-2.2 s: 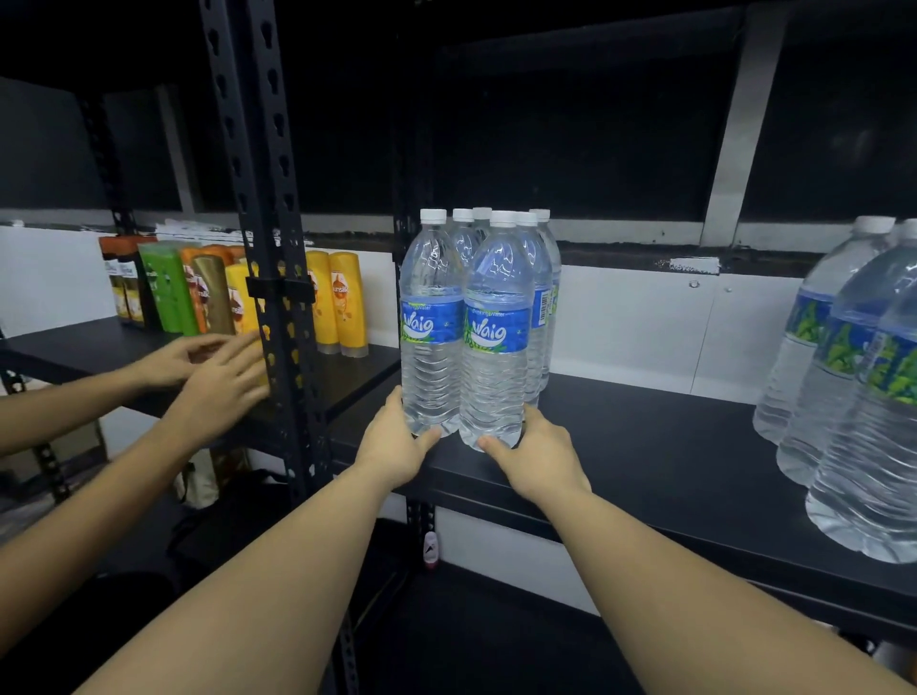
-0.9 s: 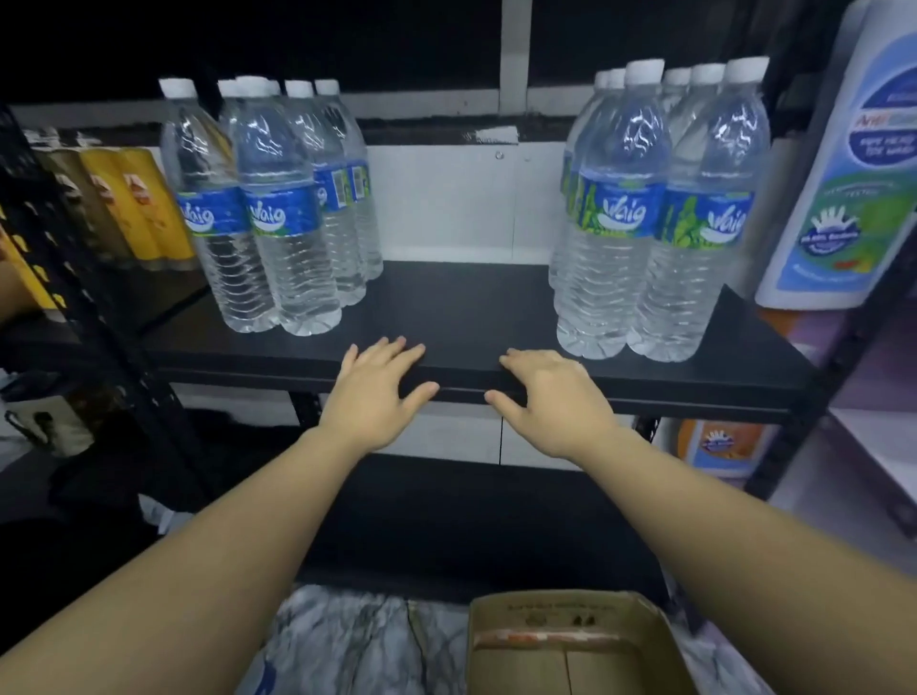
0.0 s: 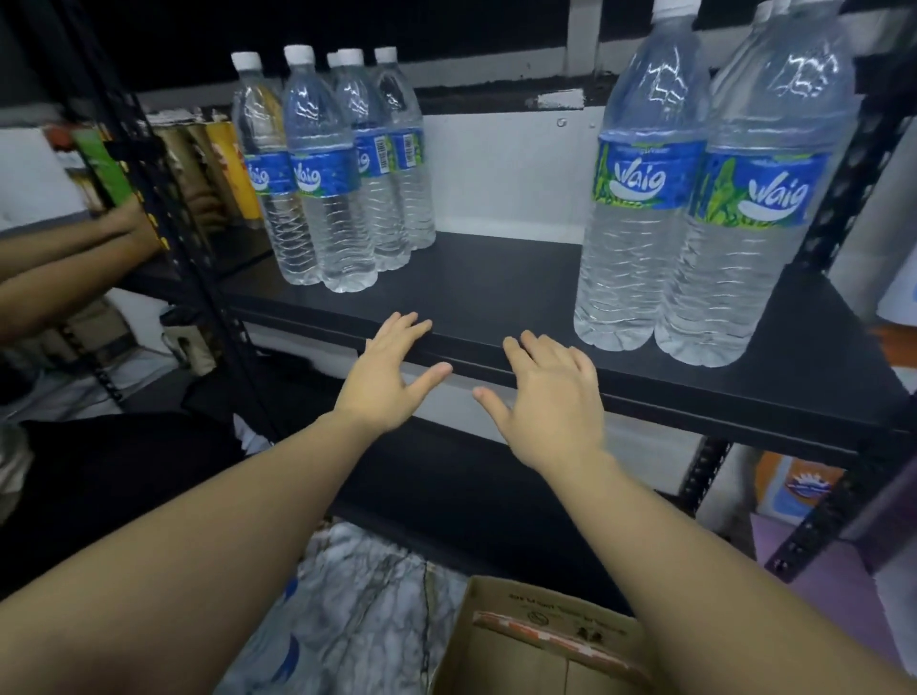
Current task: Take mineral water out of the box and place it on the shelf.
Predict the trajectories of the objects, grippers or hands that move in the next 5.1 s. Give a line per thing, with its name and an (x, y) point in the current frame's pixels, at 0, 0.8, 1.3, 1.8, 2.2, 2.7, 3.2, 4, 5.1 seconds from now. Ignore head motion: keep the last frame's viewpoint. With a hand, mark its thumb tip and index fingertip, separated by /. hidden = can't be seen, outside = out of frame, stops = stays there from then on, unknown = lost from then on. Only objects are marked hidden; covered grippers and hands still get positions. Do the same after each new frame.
left hand: (447, 365)/(428, 320) (194, 664)/(178, 608) outside outside outside outside unknown
right hand: (479, 386)/(513, 342) (249, 643)/(276, 564) outside outside outside outside unknown

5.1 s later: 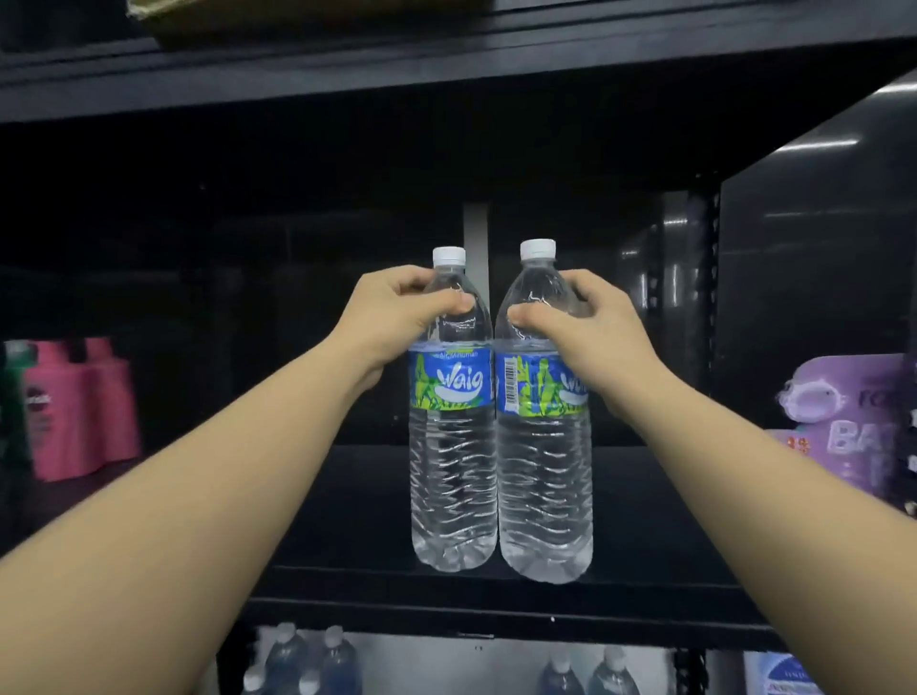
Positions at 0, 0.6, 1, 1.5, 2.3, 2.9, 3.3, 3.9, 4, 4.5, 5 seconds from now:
clear water bottle with blue-green label: (453, 410) (453, 413) (506, 408) (549, 405) (553, 403) (542, 376) stops
clear water bottle with blue-green label: (543, 413) (543, 417) (599, 416) (647, 411) (648, 407) (646, 400) (634, 393) (611, 377) (608, 375) stops
left hand: (468, 308)/(457, 293) (502, 456)/(425, 364) (553, 451)/(475, 364) (594, 449)/(526, 373) (590, 513)/(539, 430) (570, 461)/(534, 420) (568, 455)/(528, 418) (567, 447)/(522, 412) (566, 445)/(518, 411) (557, 441)/(522, 413) (558, 439)/(526, 415)
right hand: (511, 313)/(528, 295) (510, 460)/(572, 362) (567, 456)/(627, 360) (628, 474)/(688, 382) (627, 520)/(662, 438) (625, 513)/(662, 449) (616, 495)/(649, 446) (595, 453)/(602, 430) (593, 450)/(599, 426) (595, 448)/(618, 415) (599, 444)/(624, 410)

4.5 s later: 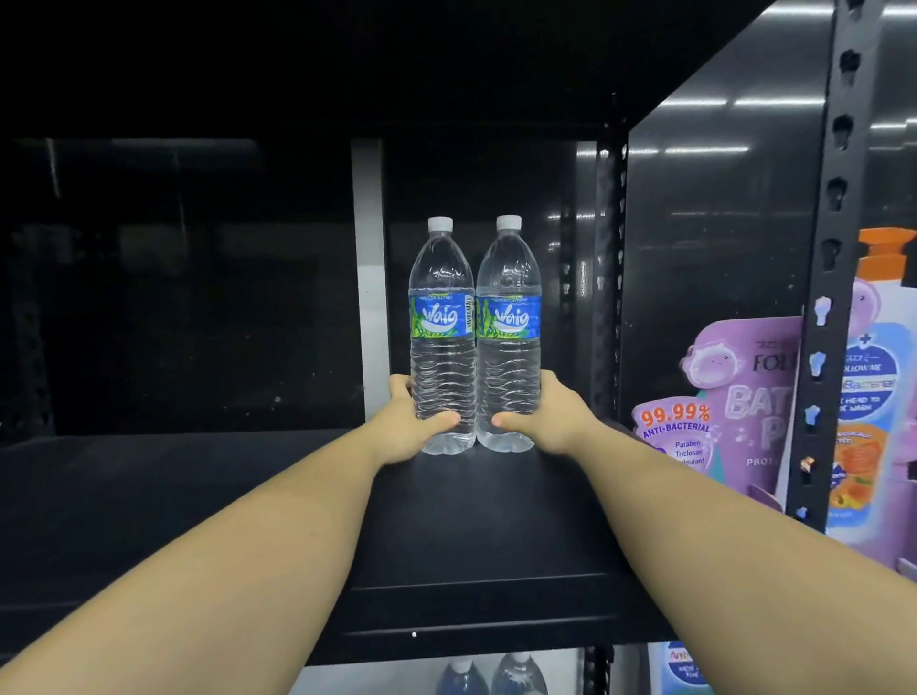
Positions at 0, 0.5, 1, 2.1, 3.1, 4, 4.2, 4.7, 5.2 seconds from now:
left hand: (454, 416)/(417, 386) (455, 414)/(421, 388) (454, 426)/(405, 384) outside unknown
right hand: (496, 422)/(523, 385) (500, 417)/(529, 380) (493, 413)/(542, 388) outside unknown

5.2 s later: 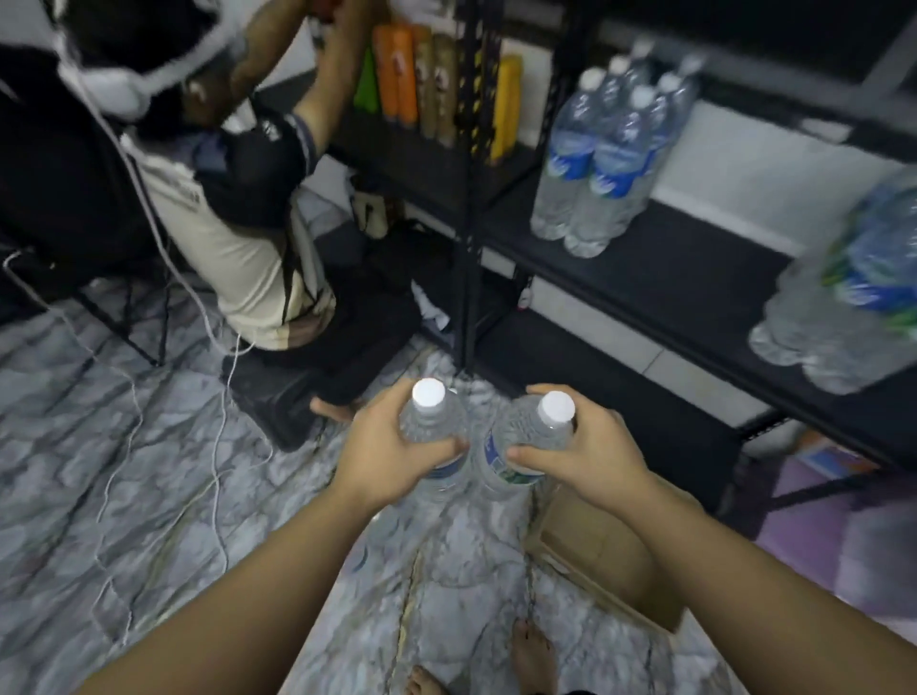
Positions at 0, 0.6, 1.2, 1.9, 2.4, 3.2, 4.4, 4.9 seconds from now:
clear water bottle with blue-green label: (436, 441) (814, 145) outside outside outside outside outside outside
clear water bottle with blue-green label: (524, 441) outside outside outside outside outside outside outside
left hand: (464, 443)/(442, 401) (849, 111)/(819, 16) unknown
right hand: (508, 456)/(524, 396) outside unknown

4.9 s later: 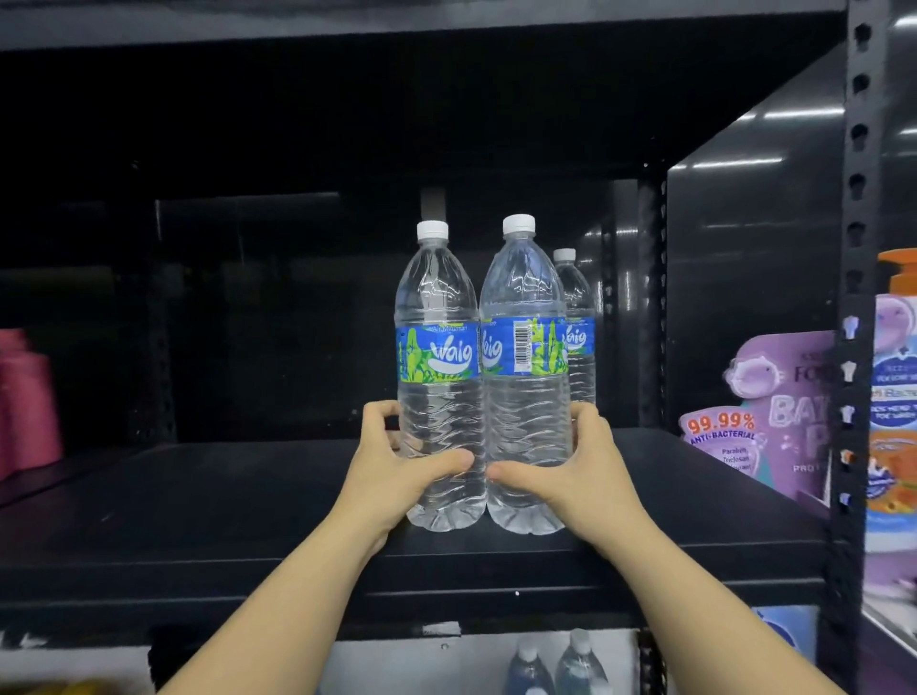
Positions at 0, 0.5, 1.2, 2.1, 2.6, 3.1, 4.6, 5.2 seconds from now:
clear water bottle with blue-green label: (438, 378) (443, 379) (466, 377) (513, 365) (515, 366) (519, 393) stops
clear water bottle with blue-green label: (524, 377) (526, 376) (551, 373) (579, 365) (578, 364) (581, 383) stops
left hand: (475, 465)/(416, 412) (471, 466)/(425, 411) (481, 459)/(445, 411) (528, 431)/(494, 406) (530, 426)/(489, 389) (524, 439)/(489, 399) outside unknown
right hand: (484, 480)/(542, 411) (498, 485)/(553, 398) (544, 478)/(582, 408) (578, 447)/(601, 396) (574, 449)/(604, 394) (584, 450)/(609, 408) outside unknown

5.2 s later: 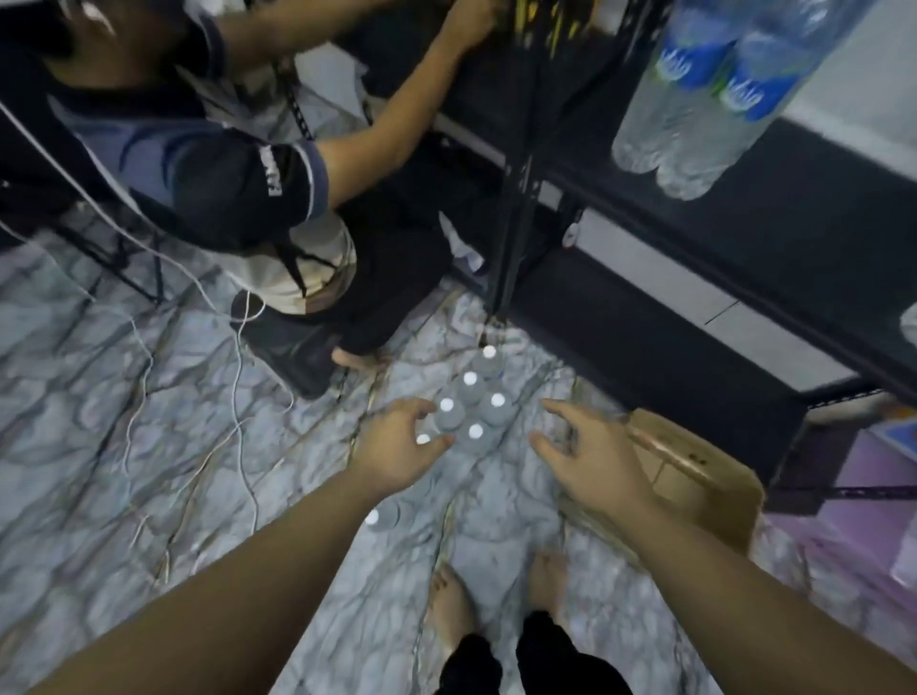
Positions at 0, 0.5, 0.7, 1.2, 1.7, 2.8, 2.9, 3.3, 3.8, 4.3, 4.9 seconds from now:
clear water bottle with blue-green label: (383, 516) (383, 516) (383, 516) (383, 516) (379, 517) (406, 479) (456, 455) outside hidden hidden hidden
clear water bottle with blue-green label: (415, 477) (415, 477) (415, 477) (415, 477) (409, 495) (515, 427) (593, 409) outside hidden hidden hidden
left hand: (457, 438)/(436, 411) (390, 521)/(370, 504) (391, 524)/(374, 508) (391, 524)/(370, 505) (402, 526)/(375, 497) (445, 471)/(410, 402) (499, 438)/(464, 361) outside unknown
right hand: (531, 442)/(538, 412) (418, 497)/(422, 474) (406, 496)/(406, 467) (415, 498)/(411, 476) (406, 516)/(411, 477) (490, 453)/(532, 371) (565, 426)/(624, 345) unknown

